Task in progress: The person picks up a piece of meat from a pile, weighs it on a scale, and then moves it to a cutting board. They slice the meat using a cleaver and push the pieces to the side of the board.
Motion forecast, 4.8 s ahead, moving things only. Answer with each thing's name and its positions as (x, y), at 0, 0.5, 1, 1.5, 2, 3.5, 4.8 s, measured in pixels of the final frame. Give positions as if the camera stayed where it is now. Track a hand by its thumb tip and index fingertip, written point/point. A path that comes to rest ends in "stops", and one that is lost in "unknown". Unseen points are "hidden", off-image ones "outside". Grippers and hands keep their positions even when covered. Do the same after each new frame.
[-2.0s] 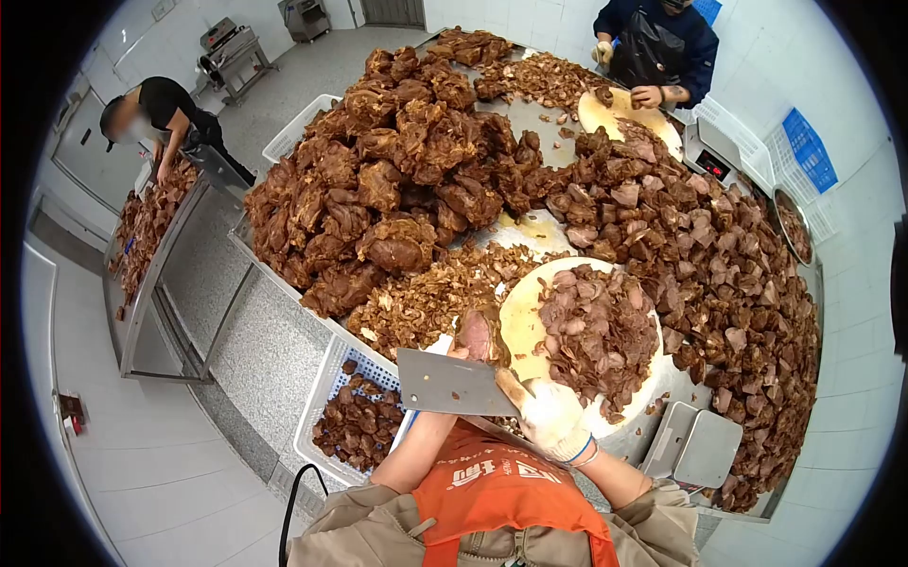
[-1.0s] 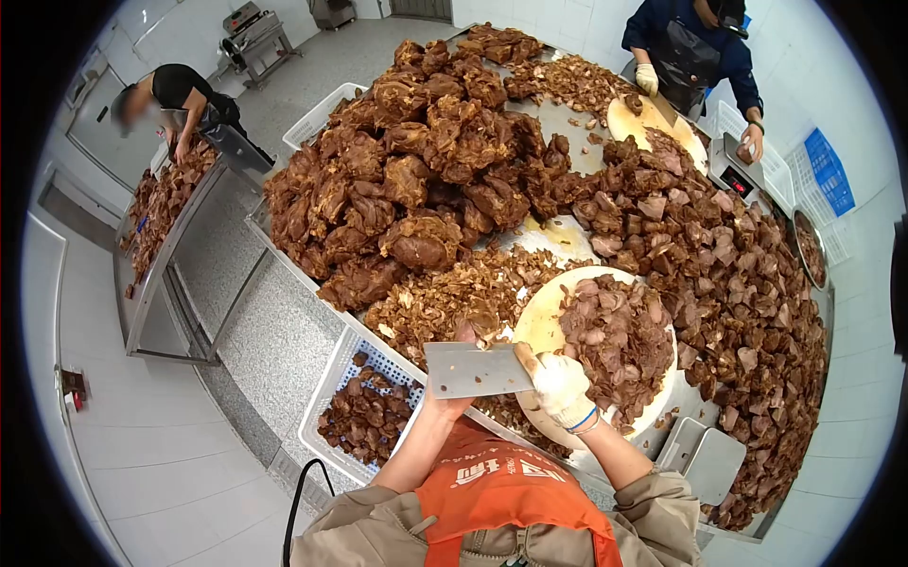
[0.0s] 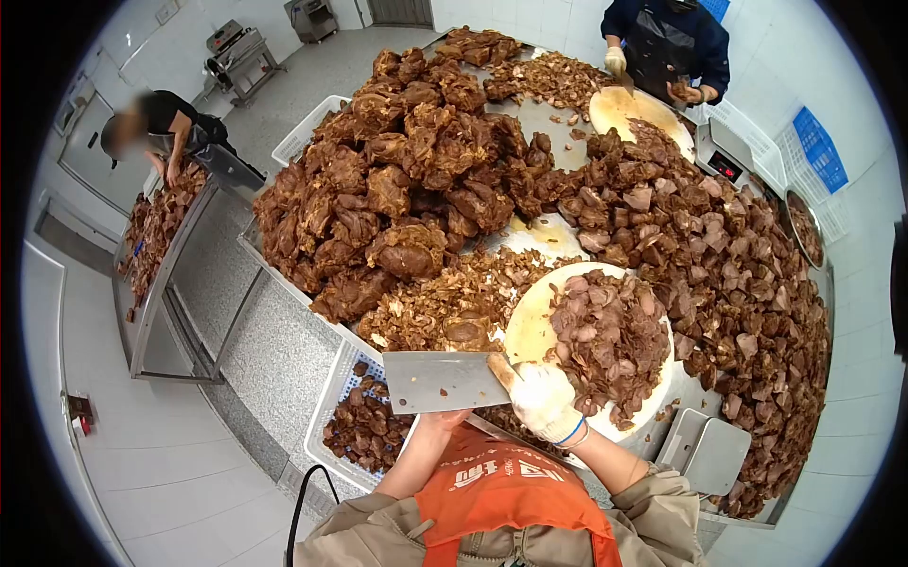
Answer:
steel cleaver: (447, 383) (540, 329) (447, 385) (467, 364) (501, 343) (479, 372) (544, 293)
large chunk of cooked meat: (465, 339) (446, 372) (466, 345) (472, 395) (468, 381) (460, 399) (486, 362)
left hand: (425, 367)/(450, 357) (420, 365)/(459, 352) (434, 370)/(461, 359) (453, 374)/(467, 361) (450, 380)/(473, 360) (434, 369)/(469, 362) (463, 375)/(463, 343)
right hand: (515, 385)/(497, 357) (555, 367)/(551, 340) (522, 388)/(499, 361) (526, 384)/(509, 348) (540, 371)/(531, 337) (533, 389)/(520, 356) (536, 338)/(533, 326)

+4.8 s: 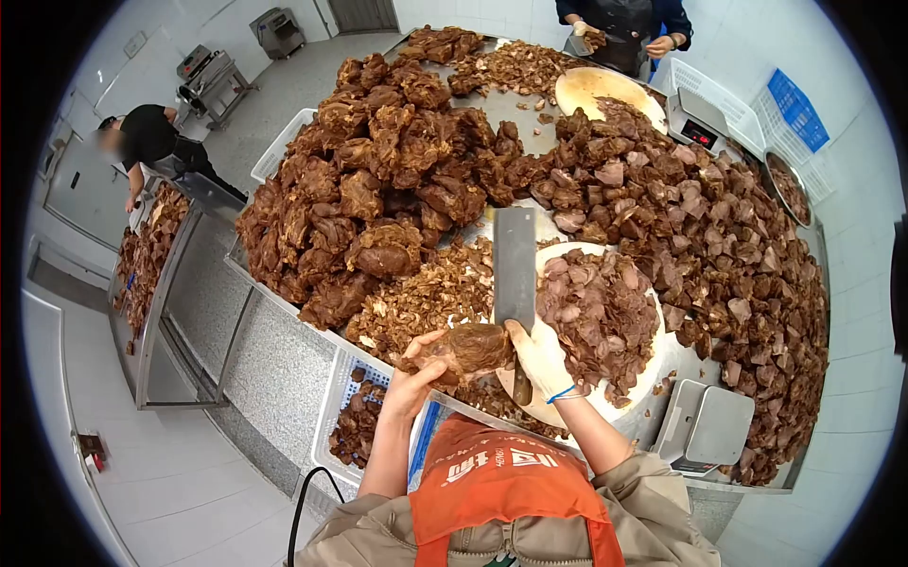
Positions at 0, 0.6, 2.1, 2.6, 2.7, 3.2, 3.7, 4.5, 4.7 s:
steel cleaver: (515, 275) (473, 265) (442, 369) (494, 342) (510, 318) (458, 352) (418, 365) (426, 369) (443, 348)
large chunk of cooked meat: (465, 350) (468, 369) (446, 321) (438, 356) (436, 347) (447, 389) (446, 326) (439, 329) (455, 385)
left hand: (443, 364)/(442, 334) (455, 369)/(473, 358) (416, 337)/(441, 331) (405, 333)/(435, 325) (405, 336)/(435, 327) (420, 350)/(441, 351) (411, 355)/(430, 345) (413, 361)/(427, 351) (438, 366)/(429, 348)
right hand: (511, 320)/(509, 310) (493, 318)/(500, 319) (514, 385)/(491, 350) (540, 360)/(524, 329) (546, 355)/(538, 328) (514, 350)/(495, 324) (490, 368)/(467, 337) (501, 371)/(476, 338) (507, 361)/(486, 327)

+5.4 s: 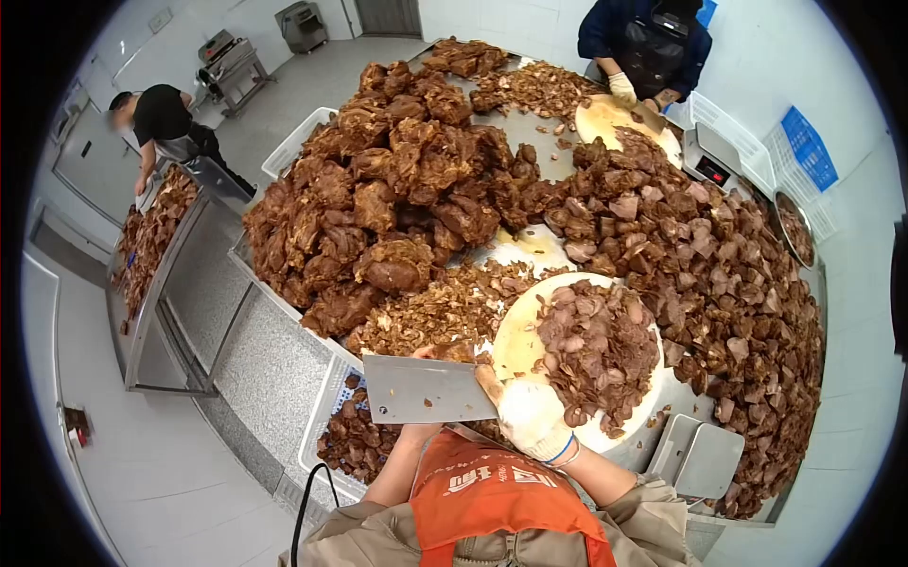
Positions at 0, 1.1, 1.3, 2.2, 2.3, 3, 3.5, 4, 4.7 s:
steel cleaver: (430, 390) (500, 376) (454, 424) (436, 400) (433, 402) (435, 404) (452, 397) (484, 370) (429, 411)
large chunk of cooked meat: (454, 353) (455, 368) (461, 365) (443, 357) (440, 357) (431, 356) (428, 355) (435, 373) hidden
left hand: (456, 386)/(430, 350) (435, 369)/(447, 353) (433, 353)/(465, 347) (411, 363)/(428, 356) (410, 361)/(430, 359) (415, 360)/(435, 350) (410, 363)/(429, 364) (405, 358)/(422, 345) (403, 390)/(428, 376)
right hand: (505, 408)/(486, 373) (528, 405)/(523, 379) (527, 426)/(504, 397) (506, 425)/(487, 385) (503, 426)/(483, 389) (501, 421)/(488, 392) (509, 412)/(501, 390) (521, 409)/(522, 385) (507, 411)/(485, 381)

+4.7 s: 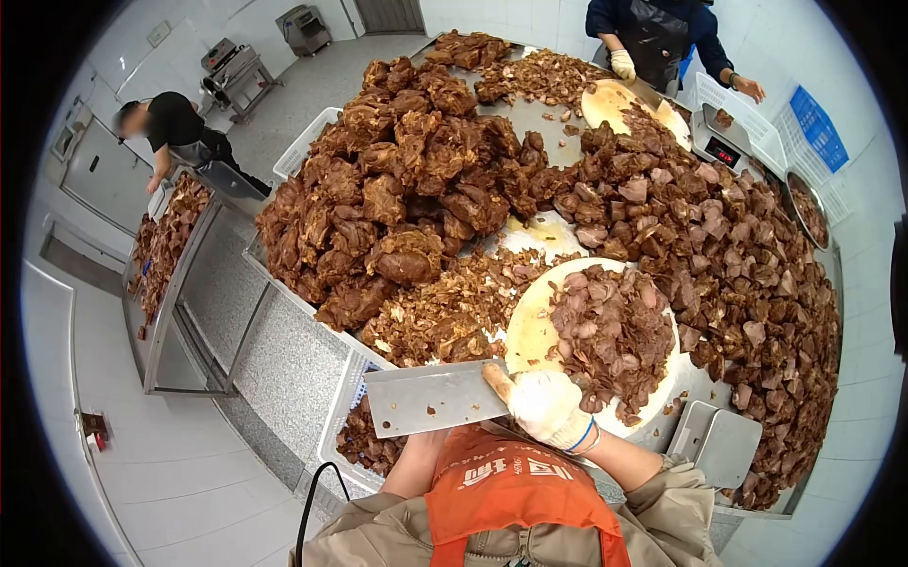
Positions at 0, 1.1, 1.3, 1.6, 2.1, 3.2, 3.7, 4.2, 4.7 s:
steel cleaver: (437, 397) (445, 383) (452, 386) (505, 351) (436, 388) (468, 378) (549, 329) (537, 346) (583, 365)
large chunk of cooked meat: hidden (454, 348) (455, 347) (452, 369) (458, 342) (468, 409) (449, 374) (448, 366) (474, 364)
left hand: (415, 379)/(440, 364) (421, 364)/(446, 357) (423, 368)/(453, 357) (438, 372)/(449, 346) (431, 369)/(442, 350) (441, 369)/(456, 363) (412, 356)/(454, 346) (413, 350)/(453, 337) (445, 339)/(497, 334)
right hand: (516, 397)/(492, 366) (524, 387)/(498, 357) (521, 384)/(499, 355) (550, 383)/(540, 353) (515, 387)/(489, 358) (540, 375)/(519, 343) (567, 366)/(563, 347) (559, 376)/(553, 356) (588, 405)/(588, 400)

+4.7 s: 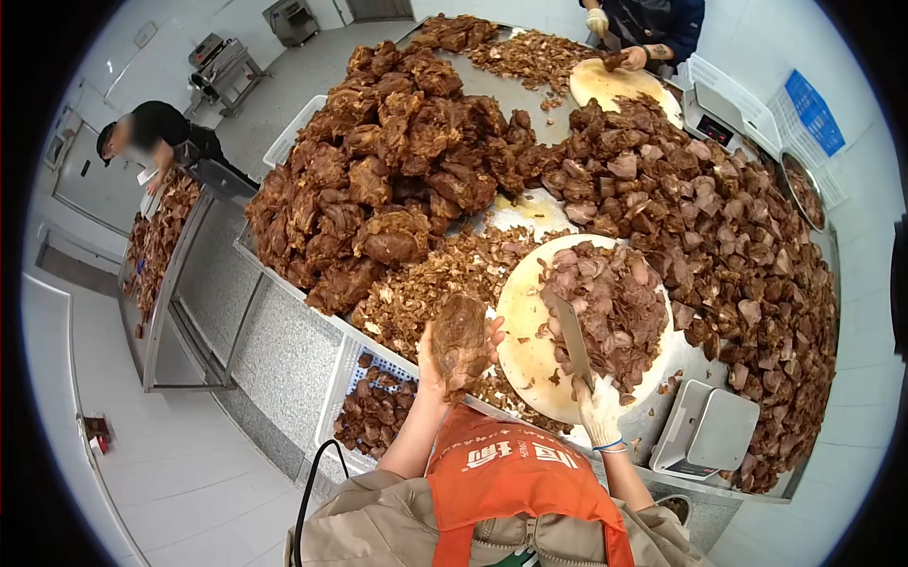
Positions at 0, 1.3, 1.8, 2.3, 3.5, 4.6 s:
steel cleaver: (573, 342) hidden hidden (611, 433) (558, 376) (534, 372)
large chunk of cooked meat: (460, 342) (742, 435) (742, 435) (740, 434) (469, 366) (437, 354)
left hand: (429, 316)/(482, 310) (750, 401)/(755, 386) (758, 391)/(762, 379) (768, 439)/(773, 402) (463, 352)/(464, 347) (422, 339)/(429, 335)
right hand: (579, 382)/(580, 378) (611, 453)/(608, 455) (601, 449)/(604, 446) (615, 462)/(614, 459) (582, 404)/(591, 406) (550, 403)/(552, 399)

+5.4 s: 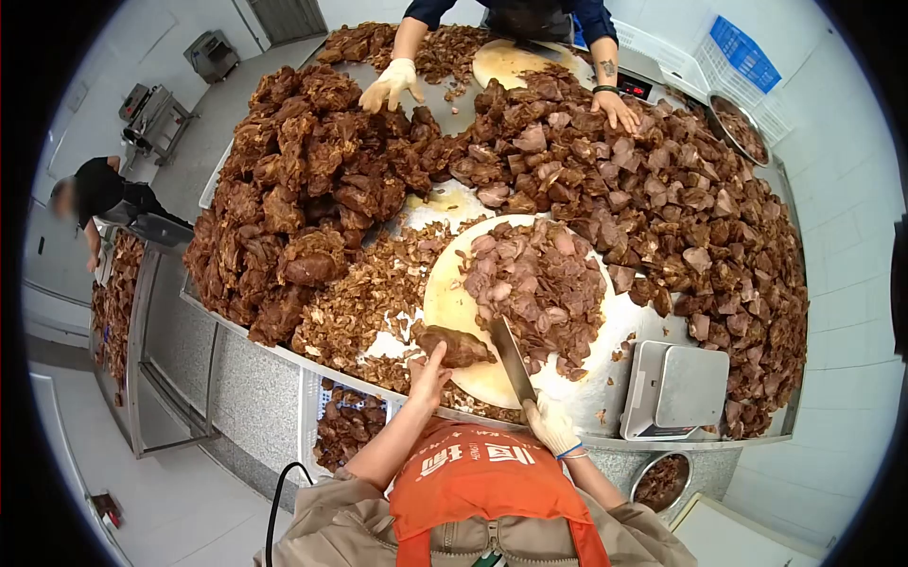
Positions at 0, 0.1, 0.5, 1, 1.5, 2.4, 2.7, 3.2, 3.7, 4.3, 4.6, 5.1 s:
steel cleaver: (512, 361) (515, 362) (520, 355) (474, 363) (475, 363) (473, 360) (472, 360) (472, 364) (518, 341) (511, 353) (512, 354) (500, 354)
large chunk of cooked meat: (453, 346) (452, 339) (461, 350) (455, 357) (452, 358) (453, 355) (453, 355) (454, 354) (439, 335) (451, 327) (440, 346) (460, 354)
left hand: (444, 347)/(422, 351) (445, 373)/(410, 343) (444, 371)/(450, 329) (452, 380)/(433, 343) (425, 368)/(410, 342) (450, 372)/(434, 347) (449, 372)/(433, 346) (451, 373)/(434, 345) (414, 338)/(420, 334) (455, 356)/(437, 318) (433, 351)/(431, 325) (452, 377)/(446, 331)
right hand: (529, 402)/(533, 405) (530, 405)/(531, 405) (535, 401)/(537, 400) (502, 406)/(506, 391) (500, 404)/(503, 392) (511, 402)/(508, 390) (513, 399)/(514, 387) (511, 403)/(510, 395) (533, 394)/(539, 378) (529, 398)/(533, 388) (530, 400)/(535, 390) (520, 399)/(524, 388)

